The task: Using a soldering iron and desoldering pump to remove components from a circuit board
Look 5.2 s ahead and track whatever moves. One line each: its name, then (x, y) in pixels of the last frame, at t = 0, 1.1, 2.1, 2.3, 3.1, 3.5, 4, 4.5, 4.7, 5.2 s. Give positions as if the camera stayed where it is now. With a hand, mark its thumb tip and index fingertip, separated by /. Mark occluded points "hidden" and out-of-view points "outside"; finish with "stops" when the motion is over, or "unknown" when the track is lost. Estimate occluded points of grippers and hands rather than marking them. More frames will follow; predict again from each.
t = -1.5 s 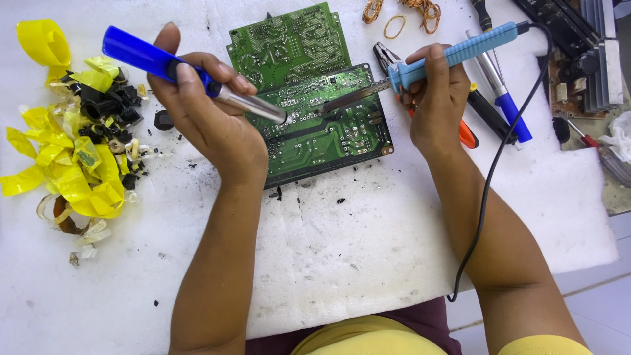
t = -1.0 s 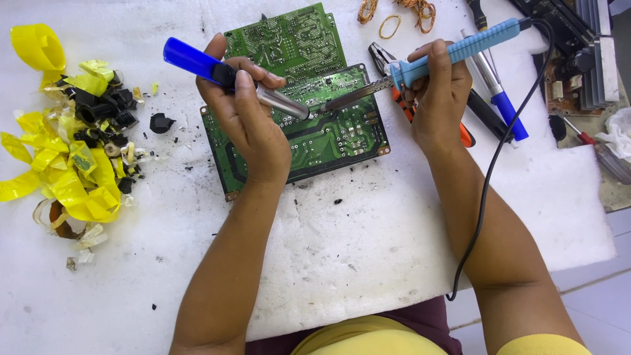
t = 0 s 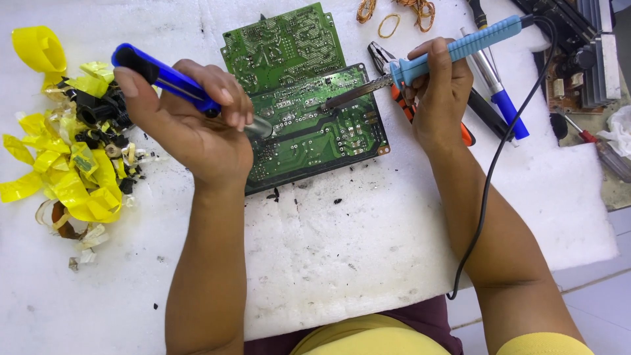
blue and silver desoldering pump: (195, 97) (237, 73) (201, 94) (203, 83) (245, 72) (265, 73) (244, 69) (205, 82) (206, 80) (215, 76)
left hand: (133, 83)/(229, 102) (238, 74)/(241, 43) (159, 72)/(222, 87) (188, 62)/(163, 10) (257, 73)/(235, 38) (286, 71)/(251, 35) (264, 70)/(254, 36) (185, 59)/(170, 11) (197, 70)/(152, 22) (228, 71)/(201, 31)
right hand: (439, 43)/(412, 59) (444, 40)/(416, 57) (437, 42)/(410, 61) (435, 44)/(407, 61) (453, 35)/(422, 57) (450, 37)/(418, 59) (447, 38)/(417, 58) (449, 39)/(416, 59) (449, 38)/(416, 57) (428, 46)/(398, 66)

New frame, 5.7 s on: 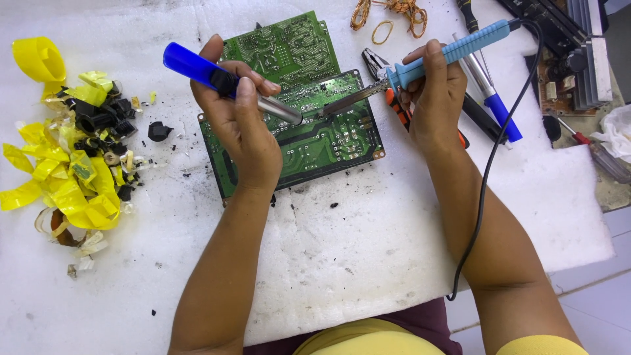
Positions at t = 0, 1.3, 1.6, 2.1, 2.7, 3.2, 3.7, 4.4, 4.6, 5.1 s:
blue and silver desoldering pump: (231, 85) (218, 110) (206, 91) (214, 78) (234, 79) (292, 87) (226, 107) (207, 86) (227, 84) (255, 78)
left hand: (243, 81)/(218, 47) (195, 105)/(248, 135) (200, 76)/(216, 45) (221, 78)/(222, 44) (245, 82)/(244, 49) (312, 92)/(294, 48) (186, 98)/(256, 124) (215, 85)/(208, 49) (244, 86)/(231, 53) (279, 80)/(256, 46)

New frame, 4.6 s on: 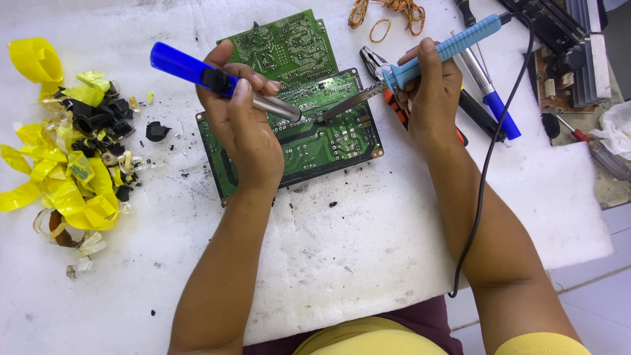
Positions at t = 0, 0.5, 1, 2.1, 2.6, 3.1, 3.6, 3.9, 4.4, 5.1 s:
blue and silver desoldering pump: (225, 84) (253, 78) (224, 76) (241, 98) (255, 96) (286, 87) (182, 81) (155, 109) (169, 86) (179, 128)
light blue soldering iron: (408, 71) (414, 66) (414, 66) (394, 85) (399, 82) (400, 80) (391, 86) (359, 105) (356, 105) (358, 100)
left hand: (242, 86)/(229, 52) (277, 79)/(254, 46) (222, 73)/(252, 59) (239, 90)/(250, 65) (258, 95)/(270, 74) (304, 88)/(298, 50) (149, 87)/(214, 74) (96, 97)/(193, 131) (151, 73)/(159, 31) (163, 123)/(180, 96)
right hand: (428, 42)/(399, 67) (434, 39)/(405, 61) (435, 37)/(404, 61) (410, 52)/(384, 83) (417, 49)/(389, 77) (418, 46)/(392, 74) (412, 54)/(381, 81) (375, 80)/(351, 103) (369, 80)/(346, 101) (373, 76)/(350, 91)

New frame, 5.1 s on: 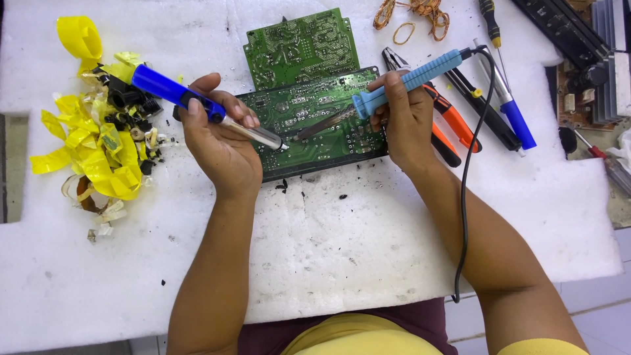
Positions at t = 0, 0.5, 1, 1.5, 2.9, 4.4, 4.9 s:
blue and silver desoldering pump: (208, 108) (250, 103) (170, 132) (187, 119) (211, 108) (209, 112) (240, 103)
light blue soldering iron: (378, 98) (380, 97) (379, 98) (377, 102) (382, 97) (382, 99) (435, 69)
left hand: (194, 102)/(212, 78) (270, 107)/(257, 72) (97, 146)/(196, 147) (175, 105)/(164, 61) (212, 107)/(222, 78) (216, 110)/(212, 78) (261, 106)/(238, 63)
right hand: (395, 75)/(370, 89) (394, 75)/(371, 93) (395, 75)/(372, 94) (393, 77)/(370, 98) (399, 74)/(375, 92) (396, 76)/(379, 92) (465, 42)/(435, 62)

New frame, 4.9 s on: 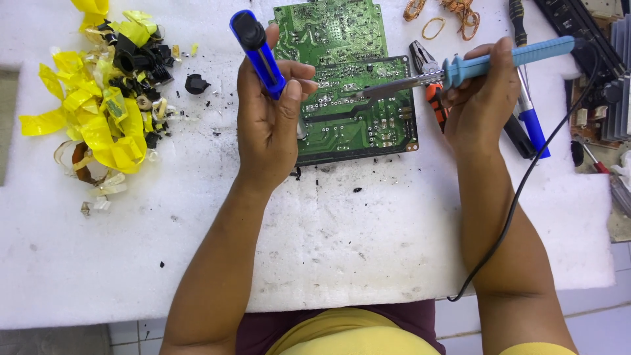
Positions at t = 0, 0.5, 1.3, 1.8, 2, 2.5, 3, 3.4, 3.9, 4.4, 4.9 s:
blue and silver desoldering pump: (271, 79) (186, 104) (195, 84) (215, 80) (267, 84) (185, 103) (185, 94) (191, 85) (211, 82) (242, 74) (177, 101)
light blue soldering iron: (468, 68) (463, 68) (393, 100) (406, 92) (413, 88) (395, 96) (391, 97) (397, 96) (397, 96) (404, 91) (391, 100)
left hand: (293, 84)/(273, 35) (108, 111)/(216, 129) (173, 79)/(194, 52) (217, 80)/(222, 53) (289, 89)/(278, 51) (110, 130)/(218, 122) (173, 84)/(168, 43) (181, 79)/(189, 54) (208, 79)/(208, 49) (262, 74)/(247, 35) (106, 92)/(203, 116)
right hand: (505, 43)/(469, 61) (493, 41)/(460, 62) (414, 84)/(391, 92) (430, 75)/(405, 85) (439, 71)/(411, 81) (417, 80)/(391, 89) (412, 81)/(387, 90) (418, 79)/(396, 87) (419, 79)/(396, 86) (425, 75)/(402, 84) (412, 84)/(393, 90)

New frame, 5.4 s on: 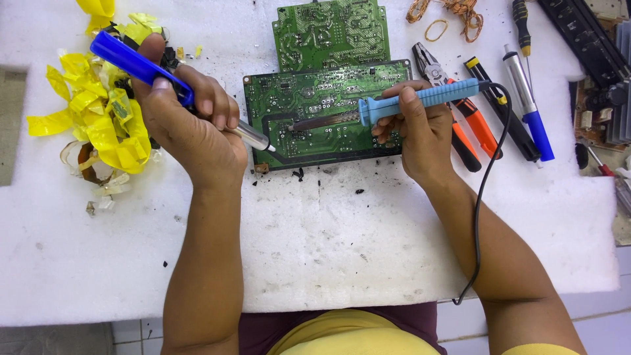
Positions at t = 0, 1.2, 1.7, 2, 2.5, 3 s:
blue and silver desoldering pump: (182, 94) (211, 91) (261, 81) (194, 97) (179, 93) (196, 89)
light blue soldering iron: (385, 107) (401, 102) (411, 95) (391, 106) (382, 111) (390, 111)
left hand: (168, 83)/(162, 39) (199, 80)/(211, 57) (280, 83)/(273, 44) (115, 115)/(219, 97) (166, 80)/(162, 38) (189, 79)/(190, 53)
right hand: (406, 91)/(388, 99) (421, 84)/(403, 92) (433, 80)/(412, 88) (411, 90)/(392, 97) (400, 97)/(384, 102) (409, 96)/(393, 103)

